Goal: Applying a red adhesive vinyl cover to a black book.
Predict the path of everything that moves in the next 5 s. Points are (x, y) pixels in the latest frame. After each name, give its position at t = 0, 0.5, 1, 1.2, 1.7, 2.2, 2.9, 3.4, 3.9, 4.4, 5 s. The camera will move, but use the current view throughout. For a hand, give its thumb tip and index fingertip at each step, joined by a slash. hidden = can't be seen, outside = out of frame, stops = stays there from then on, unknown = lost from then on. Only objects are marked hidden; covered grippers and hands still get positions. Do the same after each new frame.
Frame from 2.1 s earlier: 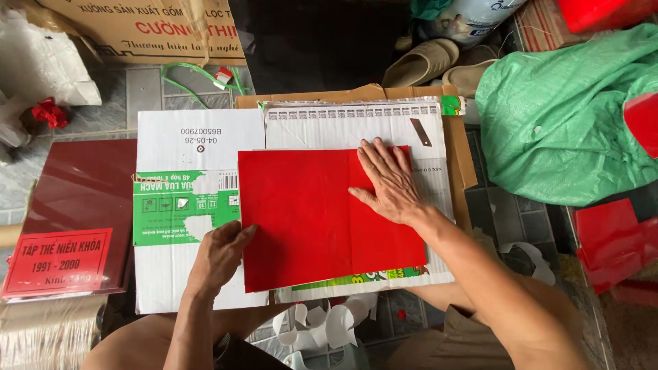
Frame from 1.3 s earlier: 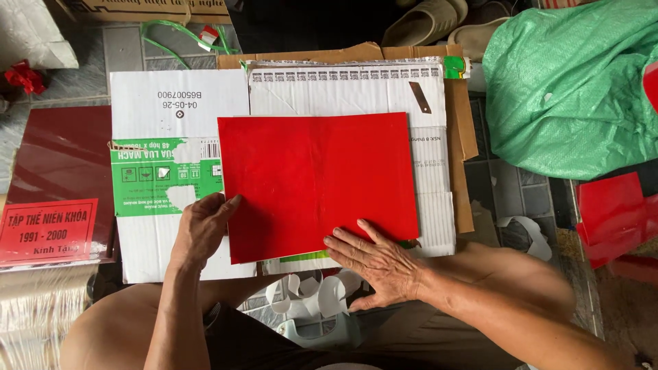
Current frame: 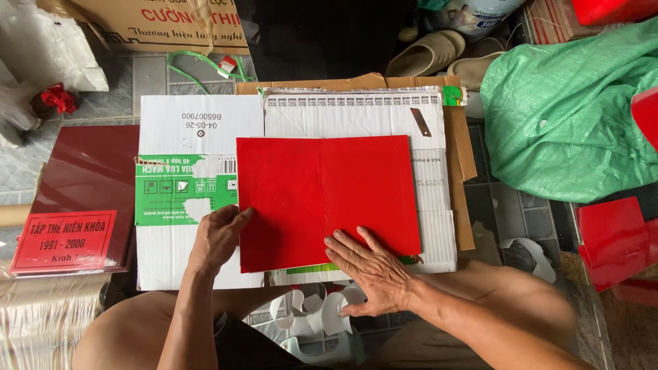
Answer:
red adhesive vinyl sheet: (328, 201) (338, 206) (372, 207) (366, 201) (369, 202) (371, 197) (370, 199) stops
torn white backing paper strip: hidden hidden hidden hidden hidden hidden (332, 154) (333, 164) (334, 183) (334, 205) (336, 227)
left hand: (249, 209)/(254, 219) (268, 227)/(270, 229) (400, 269)/(382, 227) (402, 260)/(384, 219) (324, 160)/(316, 138) (329, 145)/(326, 147) (324, 149)/(325, 150) (325, 170)/(324, 173) (328, 205)/(330, 202) (331, 239)/(332, 237) (336, 277)/(337, 272)
right hand: (342, 315)/(328, 249) (364, 264)/(381, 215) (430, 199)/(440, 176) (378, 173)/(384, 155) (345, 138)/(344, 136) stops

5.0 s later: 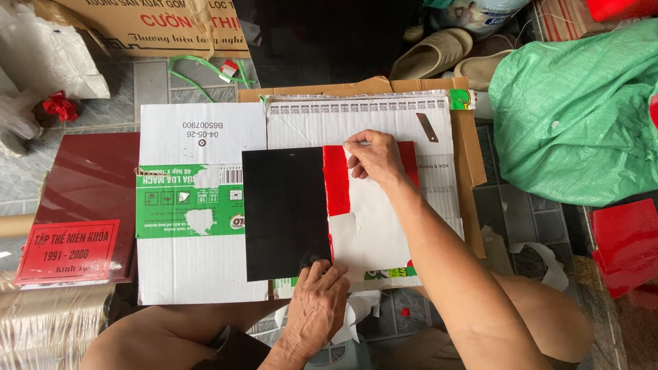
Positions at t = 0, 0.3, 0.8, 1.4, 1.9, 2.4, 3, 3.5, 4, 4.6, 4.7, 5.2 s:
red adhesive vinyl sheet: (372, 209) (374, 207) (376, 211) (378, 213) (377, 209) (377, 207) (377, 211) (383, 210) (381, 209) (374, 220) (366, 220) (331, 211)
torn white backing paper strip: (342, 239) (348, 237) (352, 251) (361, 284) (360, 298) (359, 320) (376, 318) hidden hidden hidden hidden hidden
left hand: (342, 291)/(343, 286) (341, 286)/(344, 264) (333, 239)/(343, 222) (341, 285)/(348, 266) (344, 318)/(352, 298) (347, 348)/(353, 332) (364, 310)/(360, 279) (382, 286)/(373, 249) (388, 285)/(374, 249) (375, 242)/(325, 229) (339, 229)/(305, 227) (255, 215)/(253, 223)
right hand: (346, 144)/(347, 148) (349, 154)/(352, 134) (372, 223)/(365, 205) (369, 226)/(363, 204) (367, 225)/(362, 203) (367, 223)/(361, 202) (368, 224)/(364, 206) (383, 189)/(418, 175) (393, 184)/(417, 178) (349, 168)/(358, 173) (312, 168)/(324, 177) (336, 169)/(342, 151)

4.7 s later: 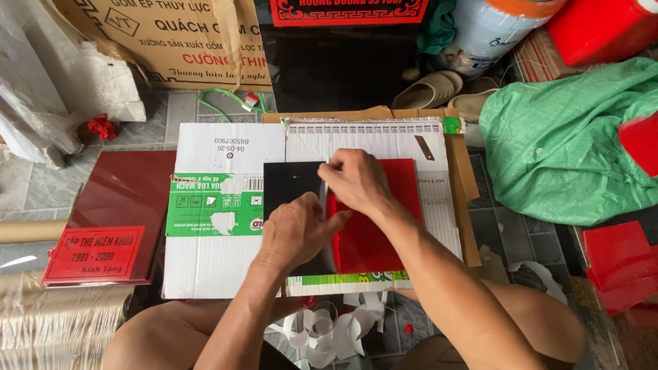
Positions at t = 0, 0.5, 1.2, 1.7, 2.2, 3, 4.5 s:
red adhesive vinyl sheet: (370, 216) (339, 210) (338, 207) (337, 207) (337, 206) (336, 207) (364, 212)
left hand: (347, 217)/(317, 217) (271, 210)/(268, 220) (268, 210)/(264, 225) (267, 209)/(267, 223) (267, 209)/(265, 220) (266, 209)/(264, 222) (383, 274)/(361, 238)
right hand: (324, 168)/(334, 178) (345, 173)/(350, 159) (330, 263)/(324, 202) (335, 292)/(325, 232) (340, 309)/(323, 261) (309, 214)/(313, 164) (377, 199)/(388, 176)

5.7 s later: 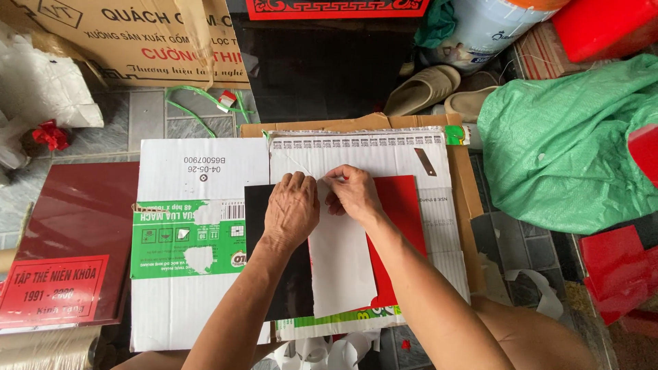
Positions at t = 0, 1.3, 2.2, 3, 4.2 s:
torn white backing paper strip: (318, 192) (319, 224) (327, 248) stops
left hand: (312, 195)/(310, 192) (319, 250)/(323, 247) (315, 276)/(320, 248) (319, 258)/(323, 239) (326, 262)/(326, 250)
right hand: (326, 178)/(326, 181) (324, 179)/(326, 183) (328, 185)/(327, 166) (351, 231)/(340, 214) (353, 234)/(337, 214)

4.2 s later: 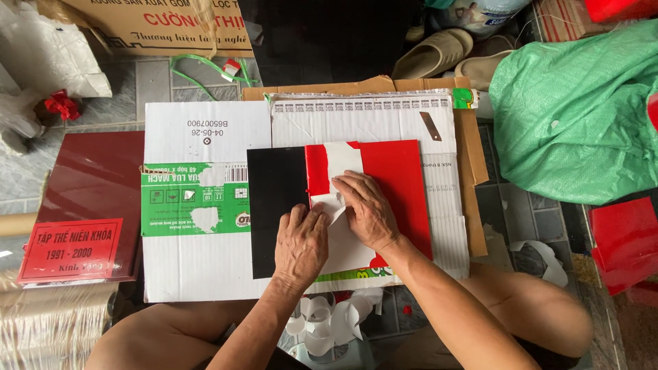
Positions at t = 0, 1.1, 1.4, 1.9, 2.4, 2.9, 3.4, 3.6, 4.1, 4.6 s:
torn white backing paper strip: (328, 209) (333, 258) (339, 275) (339, 297) (354, 323) (349, 327) stops
left hand: (324, 226)/(324, 215) (338, 298)/(340, 279) (341, 321)/(344, 305) (351, 357)/(347, 352) (343, 323)/(341, 306) (372, 284)/(358, 250) (374, 285)/(360, 250) (372, 283)/(359, 248) (285, 196)/(279, 192) (301, 186)/(291, 185)
right hand: (352, 200)/(335, 179) (348, 196)/(334, 177) (347, 195)/(334, 177) (345, 194)/(333, 178) (345, 194)/(335, 177) (350, 199)/(370, 189) (350, 195)/(368, 191) (353, 192)/(370, 183) (341, 183)/(343, 186) (335, 181)/(338, 183)

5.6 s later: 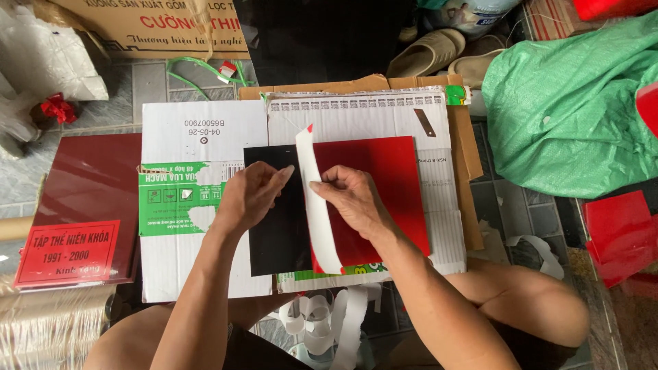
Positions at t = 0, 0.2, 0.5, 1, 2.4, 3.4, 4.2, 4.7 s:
red adhesive vinyl sheet: (364, 202) (360, 205) (349, 209) (338, 205) (333, 202) (333, 202) (331, 201) (335, 207)
left hand: (289, 175)/(281, 187) (296, 208)/(284, 218) (280, 227)/(263, 229) (257, 218)/(252, 233) (253, 217)/(254, 227) (253, 218)/(254, 225) (252, 216)/(250, 221) (255, 221)/(253, 227)
right hand: (312, 186)/(315, 189) (290, 192)/(297, 194) (262, 195)/(275, 199) (330, 188)/(337, 156) (301, 254)/(300, 198) (285, 198)/(297, 145) (304, 331)/(291, 262) (278, 209)/(288, 158)

